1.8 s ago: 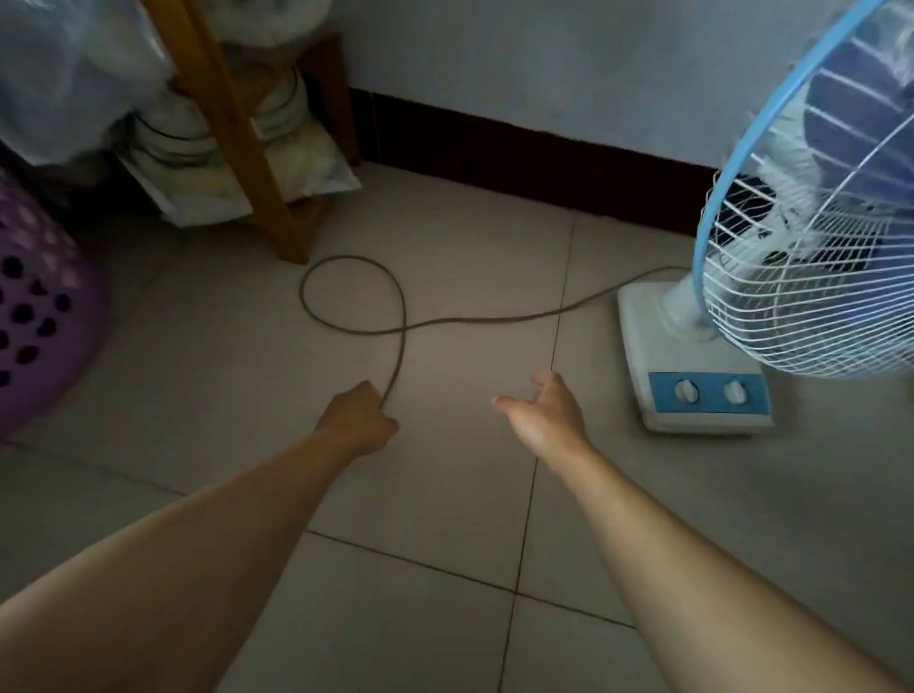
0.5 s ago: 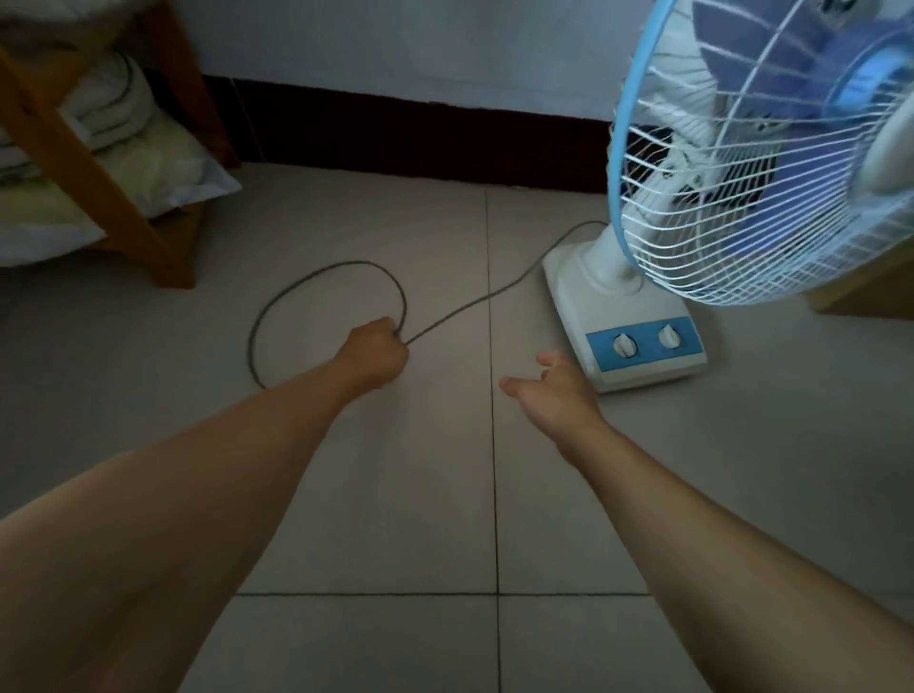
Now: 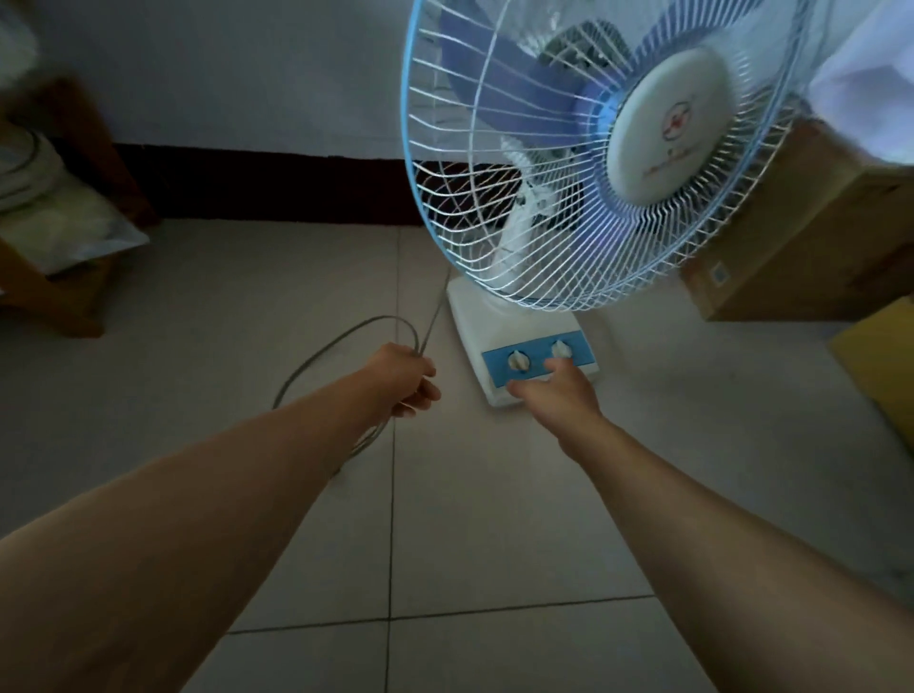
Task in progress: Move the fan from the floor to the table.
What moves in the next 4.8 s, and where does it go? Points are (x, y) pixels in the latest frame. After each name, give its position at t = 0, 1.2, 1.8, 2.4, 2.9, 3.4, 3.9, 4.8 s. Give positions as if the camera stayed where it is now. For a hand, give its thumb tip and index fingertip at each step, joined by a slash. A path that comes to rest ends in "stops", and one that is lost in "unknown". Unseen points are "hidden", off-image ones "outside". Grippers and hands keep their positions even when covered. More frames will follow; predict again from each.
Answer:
white and blue table fan: (540, 193) (520, 215) (512, 219) (512, 219) (510, 202) (545, 125) outside hidden
grey fan power cord: (357, 327) (371, 341) (358, 337) (350, 345) (355, 333) (375, 315) (437, 291) hidden
left hand: (429, 363)/(435, 373) (468, 357)/(464, 362) (479, 329)/(443, 346) (488, 333)/(443, 354) (476, 323)/(444, 339) (488, 292)/(446, 314) (561, 54)/(476, 127) unknown
right hand: (507, 378)/(541, 358) (531, 361)/(577, 356) (533, 317)/(561, 338) (530, 331)/(559, 348) (524, 327)/(544, 328) (544, 303)/(561, 307) (664, 80)/(660, 130) unknown

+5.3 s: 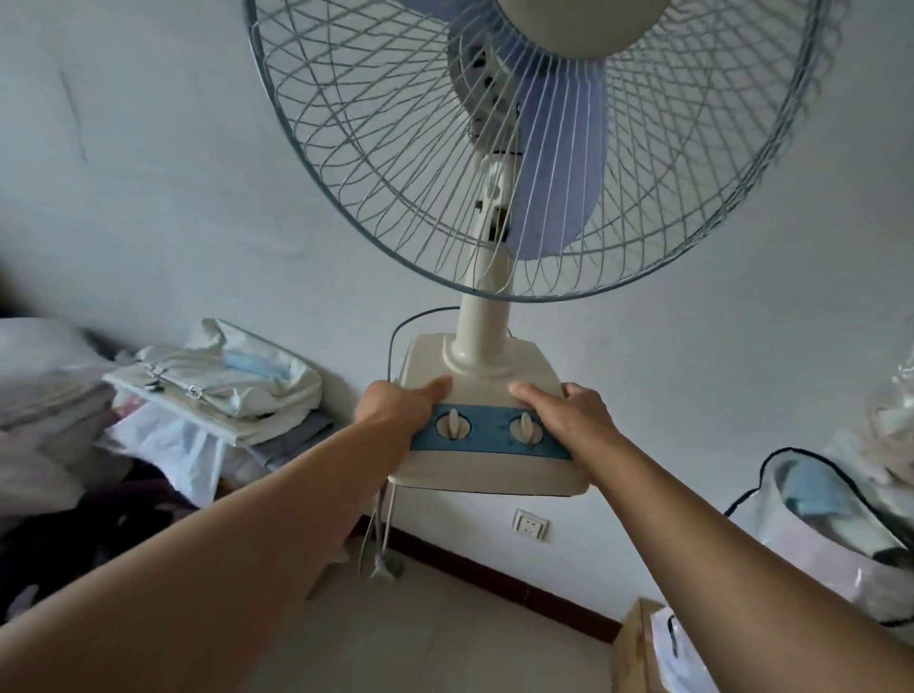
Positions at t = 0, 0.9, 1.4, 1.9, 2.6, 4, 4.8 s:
white and blue table fan: (494, 207) outside hidden hidden hidden hidden hidden
grey fan power cord: (380, 514) outside hidden hidden hidden hidden hidden
left hand: (447, 372)/(414, 401) outside unknown
right hand: (511, 381)/(531, 396) outside/(9, 475) unknown

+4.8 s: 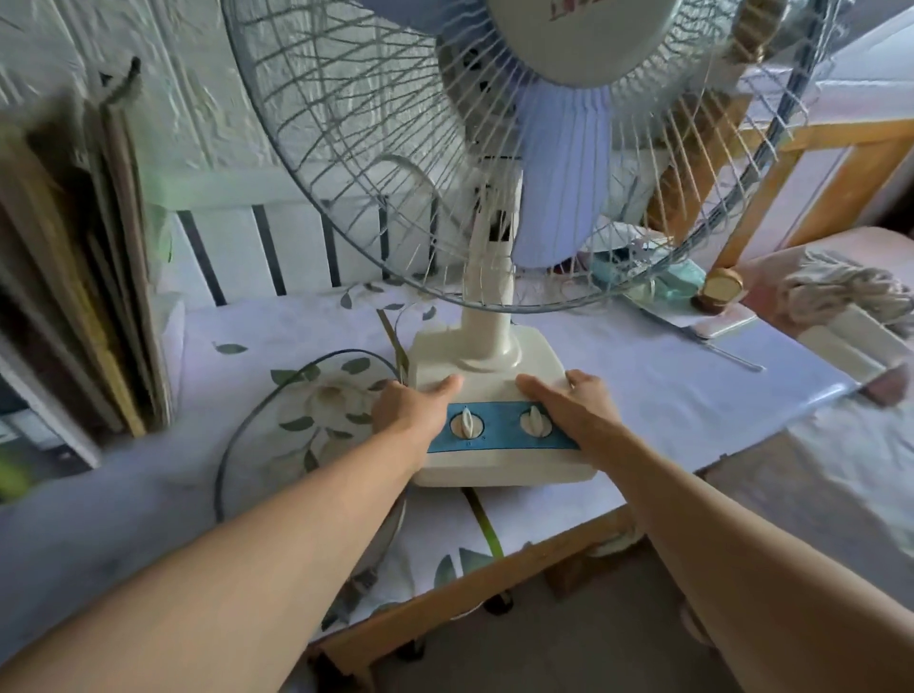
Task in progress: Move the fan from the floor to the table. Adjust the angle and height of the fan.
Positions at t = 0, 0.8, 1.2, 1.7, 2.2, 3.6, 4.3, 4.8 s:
white and blue table fan: (496, 214) (502, 235) (516, 231) (526, 223) (536, 192) (536, 192) (536, 192) (552, 201)
grey fan power cord: (257, 410) (245, 428) (293, 432) (329, 421) (285, 511) (287, 366) (399, 451) (399, 451)
left hand: (456, 368)/(402, 389) (463, 379)/(403, 396) (493, 376)/(443, 398) (505, 381)/(469, 396) (381, 365)/(389, 377) (324, 438)/(349, 369) (436, 374)/(452, 324) (486, 358)/(467, 332)
right hand: (518, 377)/(542, 394) (517, 386)/(556, 412) (538, 373)/(572, 390) (547, 355)/(577, 358) (498, 422)/(566, 381) (384, 428)/(471, 393) (452, 439)/(519, 378) (508, 444)/(521, 371)

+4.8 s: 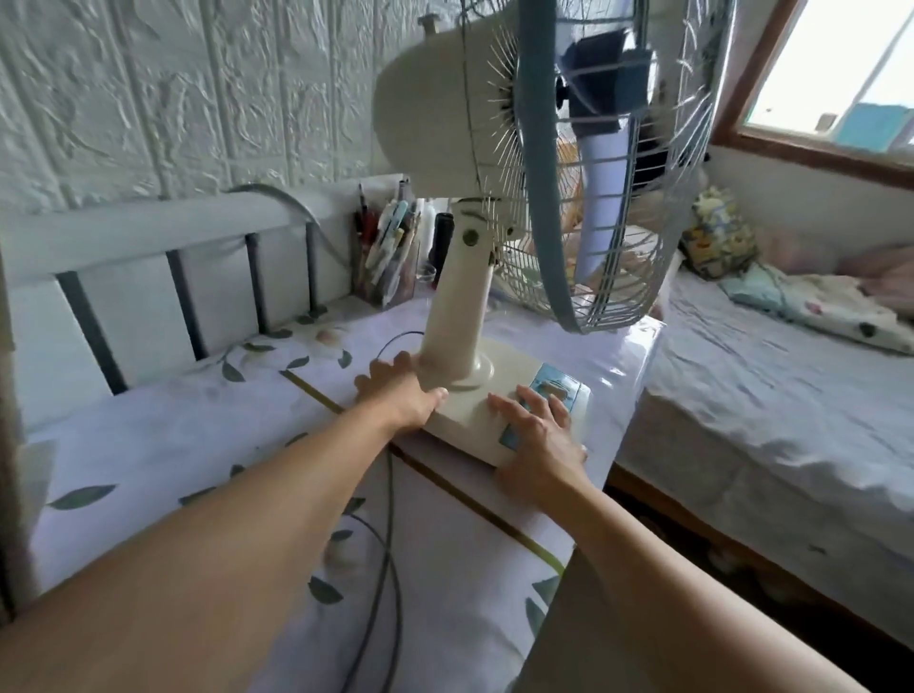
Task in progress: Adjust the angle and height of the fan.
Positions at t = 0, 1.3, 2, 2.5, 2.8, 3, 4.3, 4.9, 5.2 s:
white and blue table fan: (478, 221) (511, 237) (509, 242) (524, 246) (533, 253) (536, 254) (557, 215) (544, 258) (547, 259)
left hand: (447, 387)/(407, 367) (527, 324)/(484, 295) (519, 332)/(527, 303) (565, 333)/(536, 295) (577, 319)/(534, 287) (575, 315)/(532, 286) (524, 309)/(488, 270) (559, 341)/(549, 306) (571, 335)/(550, 307)
right hand: (504, 463)/(488, 389) (539, 432)/(523, 363) (480, 446)/(527, 373) (534, 455)/(535, 377) (564, 449)/(537, 376) (566, 444)/(537, 377) (589, 344)/(682, 273) (503, 399)/(531, 380) (513, 404)/(533, 377)

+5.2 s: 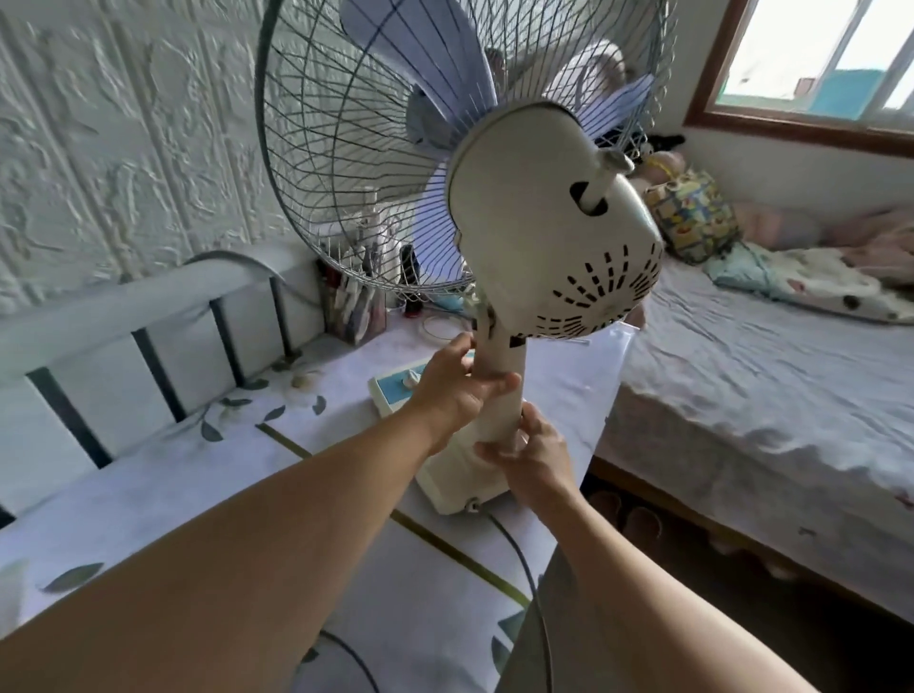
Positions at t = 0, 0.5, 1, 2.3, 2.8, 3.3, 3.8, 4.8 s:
white and blue table fan: (497, 300) (509, 301) (509, 301) (512, 287) (512, 286) (501, 281) (497, 289) (495, 281)
left hand: (520, 379)/(500, 351) (529, 384)/(494, 340) (509, 323)/(492, 308) (509, 309)/(500, 312) (506, 306)/(503, 321) (494, 312)/(507, 321) (498, 310)/(508, 319) (481, 313)/(494, 339)
right hand: (474, 445)/(494, 414) (494, 440)/(542, 376) (565, 261)/(687, 163) (545, 234)/(628, 153) (543, 225)/(625, 152) (527, 217)/(604, 147) (513, 193)/(590, 140) (501, 193)/(571, 150)

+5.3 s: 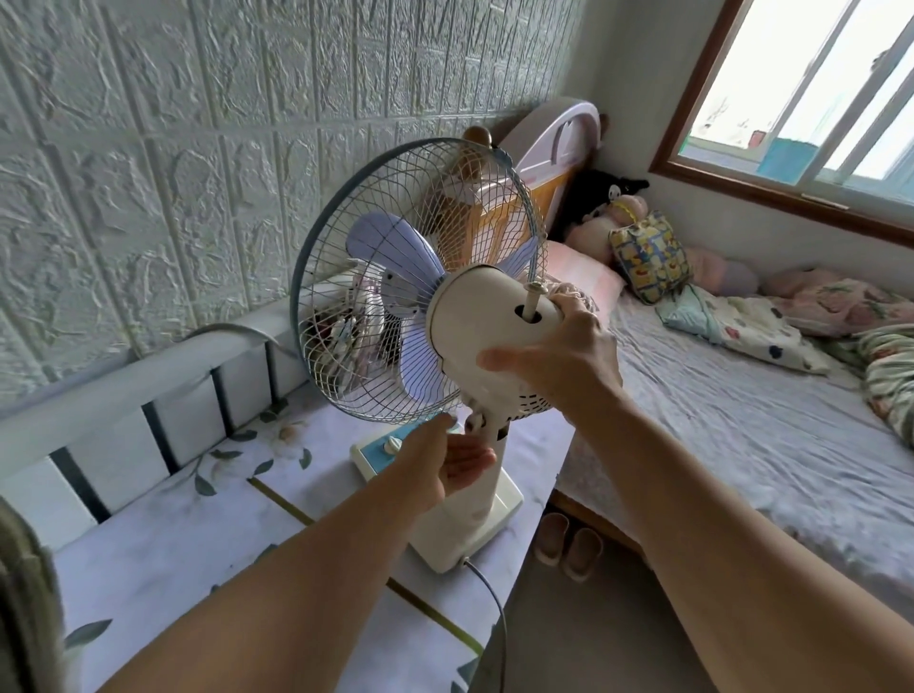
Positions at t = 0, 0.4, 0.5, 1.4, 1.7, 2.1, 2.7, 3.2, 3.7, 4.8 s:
white and blue table fan: (471, 379) (470, 379) (471, 379) (471, 380) (471, 379) (469, 380) (472, 379) (472, 379) (450, 377) (406, 391)
left hand: (470, 422)/(486, 441) (452, 434)/(462, 451) (458, 406)/(487, 445) (482, 427)/(468, 427) (484, 422)/(469, 420) (461, 428)/(437, 388) (469, 457)/(439, 408) (500, 467)/(455, 431) (506, 448)/(465, 444) (448, 494)/(429, 458)
right hand: (480, 350)/(535, 300) (479, 349)/(537, 302) (478, 349)/(538, 300) (480, 351)/(538, 301) (480, 348)/(541, 300) (476, 346)/(541, 294) (517, 412)/(587, 338) (550, 471)/(574, 399) (503, 483)/(509, 444) (444, 547)/(465, 529)

